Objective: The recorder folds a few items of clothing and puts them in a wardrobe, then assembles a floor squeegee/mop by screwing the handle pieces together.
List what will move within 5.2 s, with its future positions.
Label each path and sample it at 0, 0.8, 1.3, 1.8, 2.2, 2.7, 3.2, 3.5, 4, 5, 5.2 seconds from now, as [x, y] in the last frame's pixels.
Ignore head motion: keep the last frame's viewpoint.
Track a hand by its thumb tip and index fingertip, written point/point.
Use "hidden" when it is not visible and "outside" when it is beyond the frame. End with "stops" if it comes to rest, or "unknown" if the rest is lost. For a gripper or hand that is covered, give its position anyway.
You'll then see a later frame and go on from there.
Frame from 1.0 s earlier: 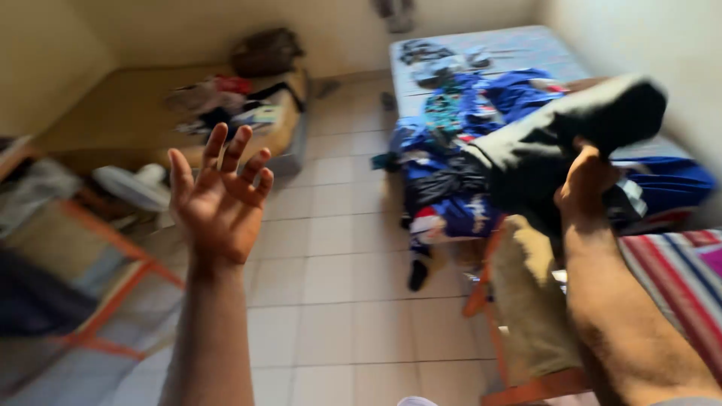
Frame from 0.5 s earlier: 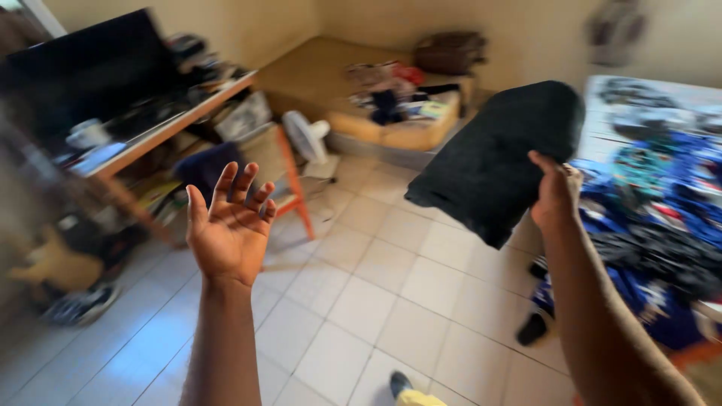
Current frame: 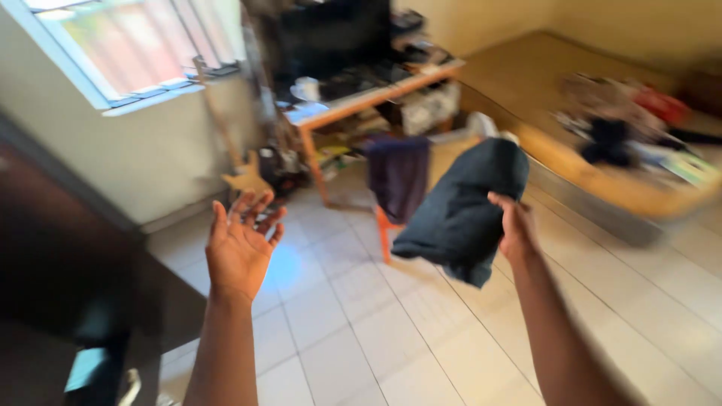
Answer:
folded dark blue jeans: [465, 211] [201, 149] [198, 116] [185, 54] [158, 49] [143, 53] [116, 60] [92, 75] [74, 77] [44, 83] [36, 90]
plain dark wardrobe door with silver handle: [73, 299] [73, 299] [73, 299] [73, 299] [73, 299] [13, 104] outside outside [0, 29] stops
dark wardrobe door draped with towels: hidden hidden hidden [42, 54] [42, 54] [42, 54] [42, 54] [42, 54] [42, 54] outside outside
left hand: [215, 202]/[253, 192] [183, 165]/[203, 153] [164, 120]/[183, 121] [128, 10]/[140, 20] [13, 40]/[3, 47] outside outside outside outside outside outside
right hand: [491, 195]/[492, 192] [174, 134]/[186, 127] [210, 87]/[231, 76] [220, 44]/[209, 48] [177, 42]/[172, 47] [160, 44]/[155, 50] [127, 49]/[127, 53] [107, 64]/[107, 69] [85, 65]/[86, 73] [52, 69]/[52, 81] [40, 75]/[41, 88]

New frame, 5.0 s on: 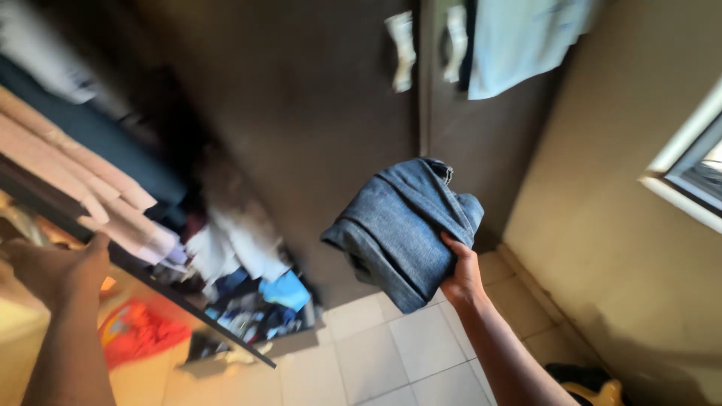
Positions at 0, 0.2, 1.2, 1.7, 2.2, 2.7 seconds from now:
folded dark blue jeans: [404, 231] [377, 226] [363, 249] [367, 239] [355, 180] [384, 177]
dark wardrobe door draped with towels: [102, 248] [71, 273] [109, 161] stops
left hand: [101, 237]/[29, 247] [71, 267]/[12, 273] [111, 267]/[100, 254] [220, 242]/[214, 226] [244, 174]/[243, 166] [240, 146]/[238, 142]
right hand: [444, 236]/[437, 230] [415, 223]/[410, 220] [395, 245]/[396, 241] [399, 242]/[398, 237] [387, 188]/[381, 186] [394, 190]/[395, 194]

